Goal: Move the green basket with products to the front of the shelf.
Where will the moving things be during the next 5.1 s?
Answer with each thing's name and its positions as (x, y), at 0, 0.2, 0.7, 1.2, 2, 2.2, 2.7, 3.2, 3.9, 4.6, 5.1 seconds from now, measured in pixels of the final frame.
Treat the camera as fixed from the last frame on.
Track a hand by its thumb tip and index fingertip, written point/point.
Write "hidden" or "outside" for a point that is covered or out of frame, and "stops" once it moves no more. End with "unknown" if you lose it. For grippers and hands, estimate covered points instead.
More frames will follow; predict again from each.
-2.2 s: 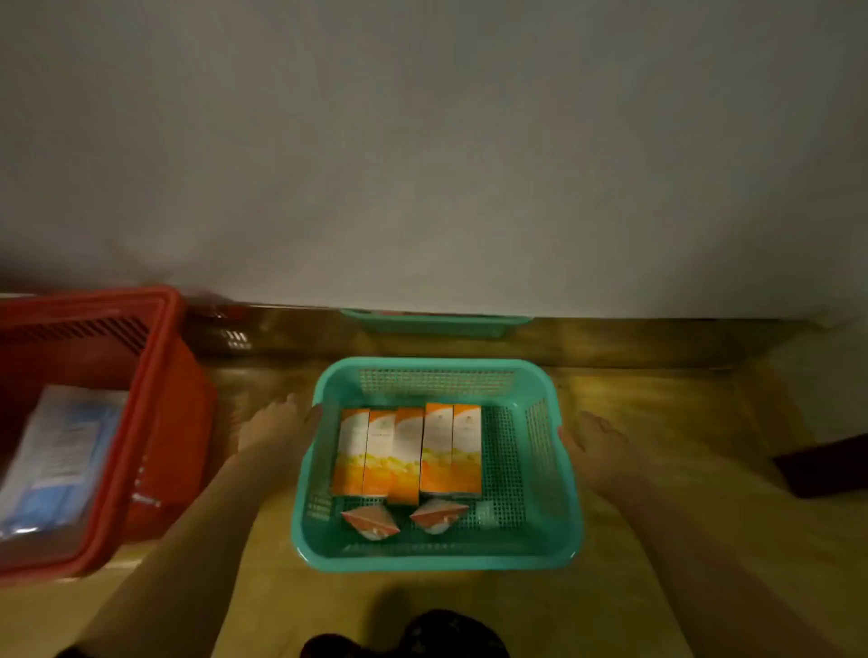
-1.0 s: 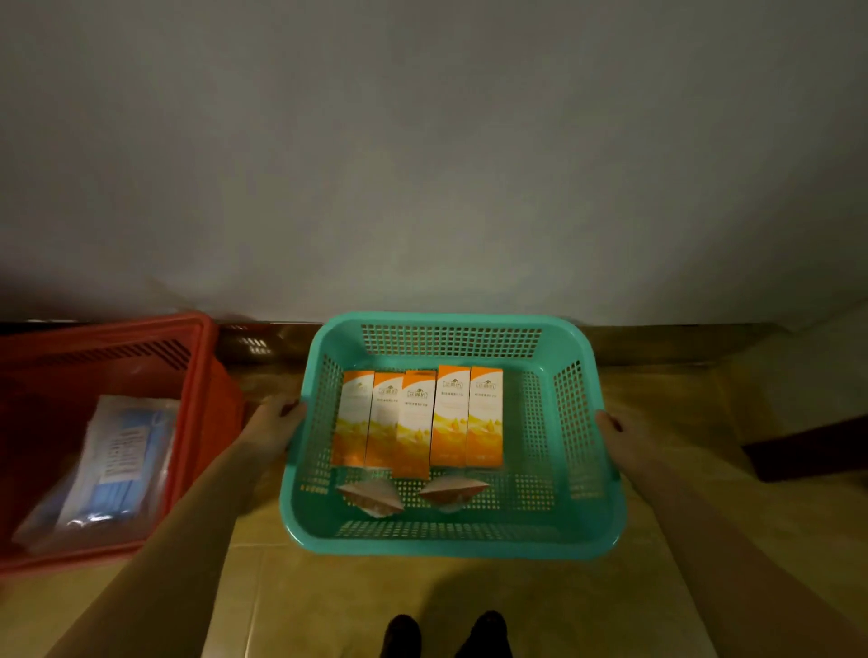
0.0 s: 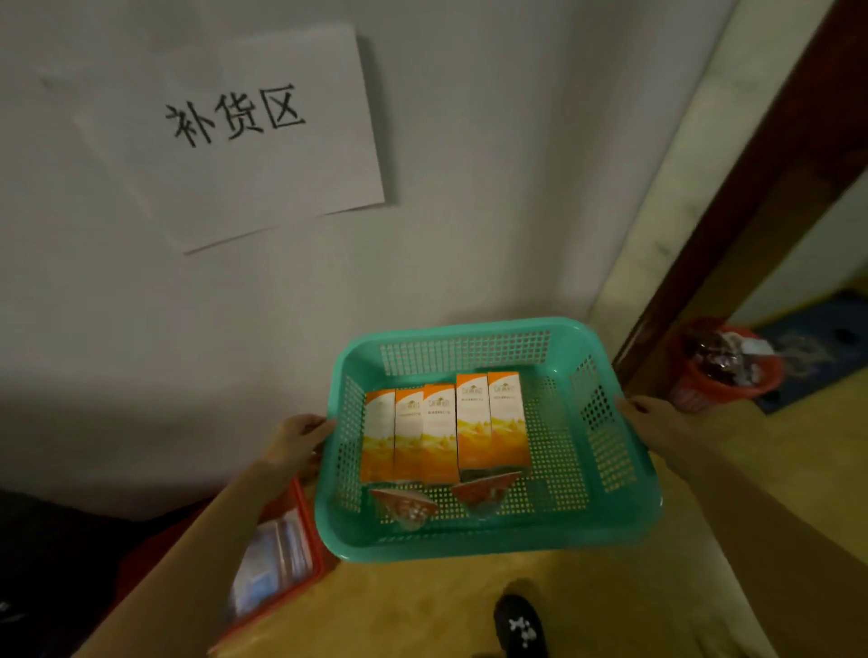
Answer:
green plastic basket: (486, 441) (520, 474) outside outside hidden hidden hidden hidden hidden hidden hidden
left hand: (332, 423)/(337, 436) (366, 415)/(369, 424) (512, 509)/(511, 517) outside unknown
right hand: (610, 396)/(608, 413) (687, 466)/(674, 486) outside unknown

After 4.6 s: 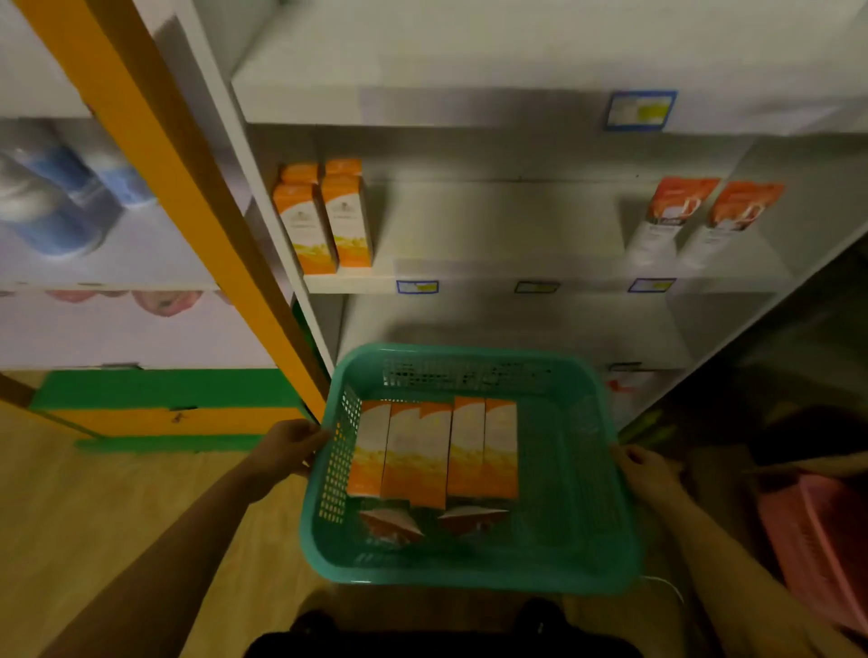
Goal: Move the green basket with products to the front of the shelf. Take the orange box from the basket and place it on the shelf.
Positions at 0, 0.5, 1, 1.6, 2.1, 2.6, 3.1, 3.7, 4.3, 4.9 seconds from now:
green plastic basket: (471, 469) (449, 486) (451, 494) (457, 490) stops
orange and white box: (431, 454) (431, 454) (431, 454) (431, 454) (431, 454) (431, 454) (431, 454) (436, 498) (435, 500) (424, 438)
orange and white box: (500, 449) (500, 449) (500, 449) (500, 449) (500, 449) (500, 449) (500, 449) (477, 485) (475, 488) (471, 451)
left hand: (328, 433)/(329, 446) (354, 459)/(356, 469) (370, 469)/(371, 479) (385, 470)/(383, 473) (395, 482)/(399, 481) (397, 472)/(392, 475) (431, 479)/(416, 477) (438, 481)/(429, 475) (442, 485)/(429, 478) (425, 467)/(411, 454)
right hand: (612, 448)/(607, 464) (542, 471)/(541, 482) (527, 483)/(533, 483) (519, 485)/(530, 478) (513, 488)/(525, 476) (506, 493)/(505, 482) (476, 486)/(480, 486) (467, 482)/(472, 481) (464, 490)/(472, 486) (461, 466)/(471, 451)

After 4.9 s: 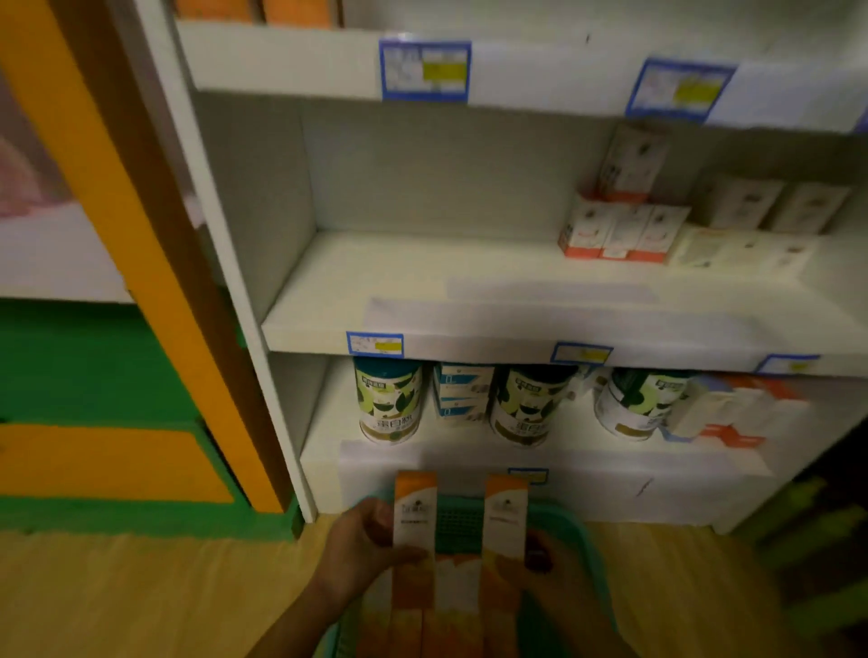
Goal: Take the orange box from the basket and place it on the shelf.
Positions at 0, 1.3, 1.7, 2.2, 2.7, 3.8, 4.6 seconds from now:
orange and white box: (414, 539) outside outside outside outside outside outside
orange and white box: (503, 541) outside outside outside hidden hidden hidden
left hand: (417, 563)/(390, 534) outside outside outside outside outside (391, 318)/(381, 318)
right hand: (492, 565)/(507, 534) outside outside outside outside outside (509, 325)/(499, 319)

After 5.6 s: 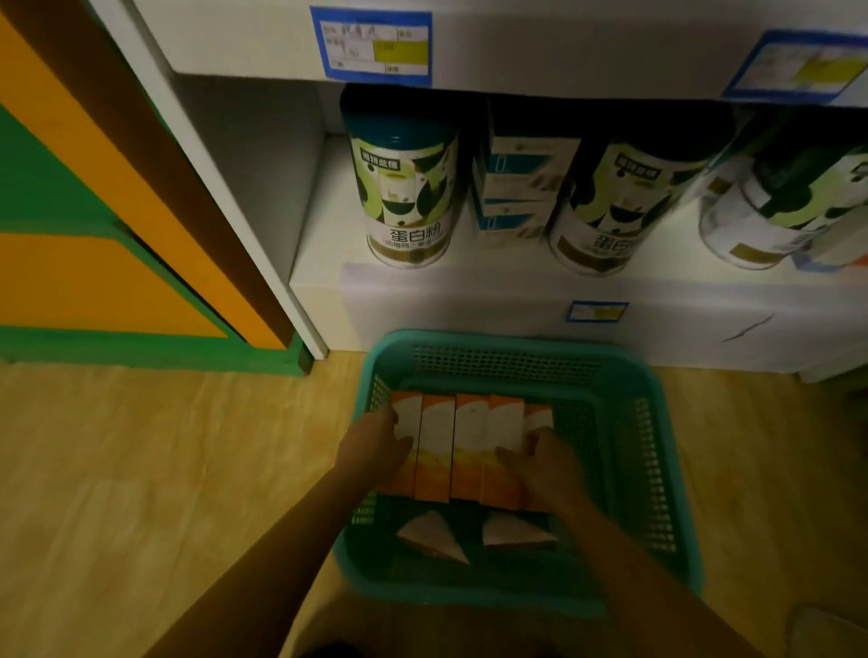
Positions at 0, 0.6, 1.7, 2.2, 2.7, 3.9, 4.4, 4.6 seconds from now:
orange and white box: (403, 442) (410, 432) (430, 399) hidden hidden hidden hidden hidden
orange and white box: (503, 452) (507, 455) (525, 421) hidden hidden hidden hidden hidden
left hand: (410, 430)/(395, 413) (413, 454)/(387, 416) (430, 405)/(421, 376) unknown
right hand: (496, 446)/(524, 439) (492, 457)/(524, 448) (512, 433)/(534, 397) (847, 95)/outside unknown

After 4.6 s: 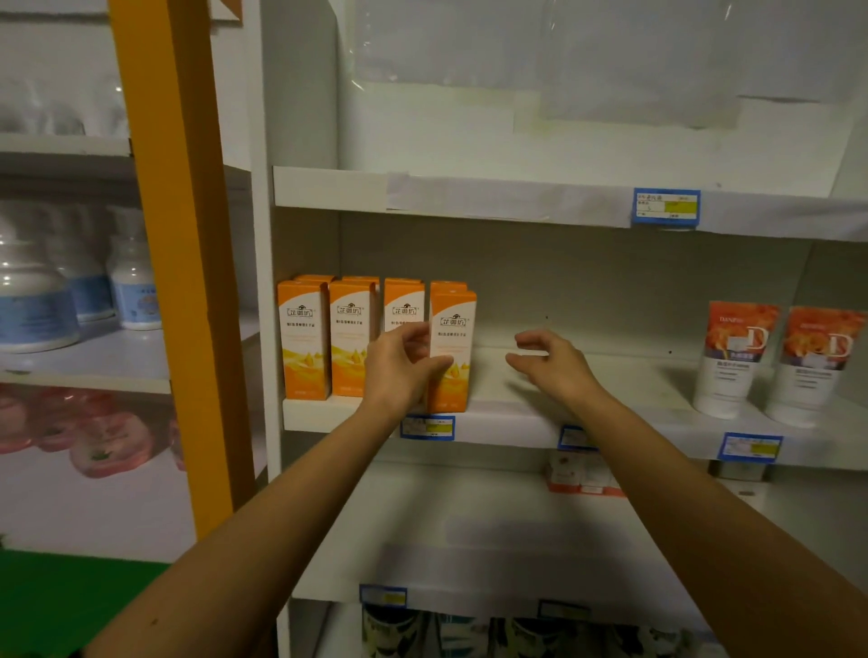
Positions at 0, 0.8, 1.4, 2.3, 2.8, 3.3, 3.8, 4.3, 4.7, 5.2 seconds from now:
orange and white box: outside outside outside outside outside outside outside outside outside (404, 496)
orange and white box: outside outside outside outside outside outside outside outside outside (555, 521)
left hand: (447, 351)/(428, 318) (433, 372)/(425, 365) (418, 402)/(408, 402) outside outside outside outside outside outside (414, 511)/(390, 470)
right hand: (507, 349)/(515, 331) (516, 364)/(520, 345) (541, 391)/(544, 370) outside outside outside outside outside outside (549, 522)/(553, 485)

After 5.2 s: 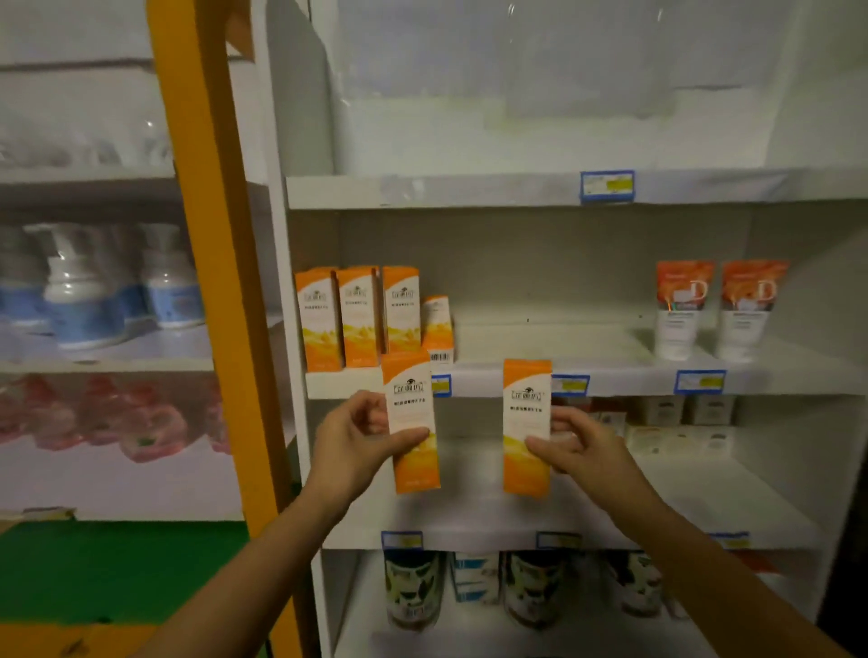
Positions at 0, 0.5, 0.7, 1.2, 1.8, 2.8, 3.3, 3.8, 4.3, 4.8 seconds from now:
orange and white box: (411, 422) (460, 325) (464, 314) (470, 306) (478, 307) (486, 311) hidden hidden hidden hidden
orange and white box: (526, 426) (528, 329) (524, 310) (499, 300) (499, 300) hidden hidden hidden hidden hidden
left hand: (420, 434)/(399, 406) (466, 332)/(446, 313) (470, 318)/(449, 302) (473, 311)/(456, 297) (478, 308)/(466, 292) (474, 360)/(470, 350) (472, 599)/(464, 613) outside outside outside
right hand: (527, 437)/(530, 412) (529, 334)/(536, 318) (525, 318)/(532, 303) (500, 305)/(505, 295) (519, 297)/(523, 295) (563, 361)/(553, 356) (555, 604)/(550, 595) outside outside outside

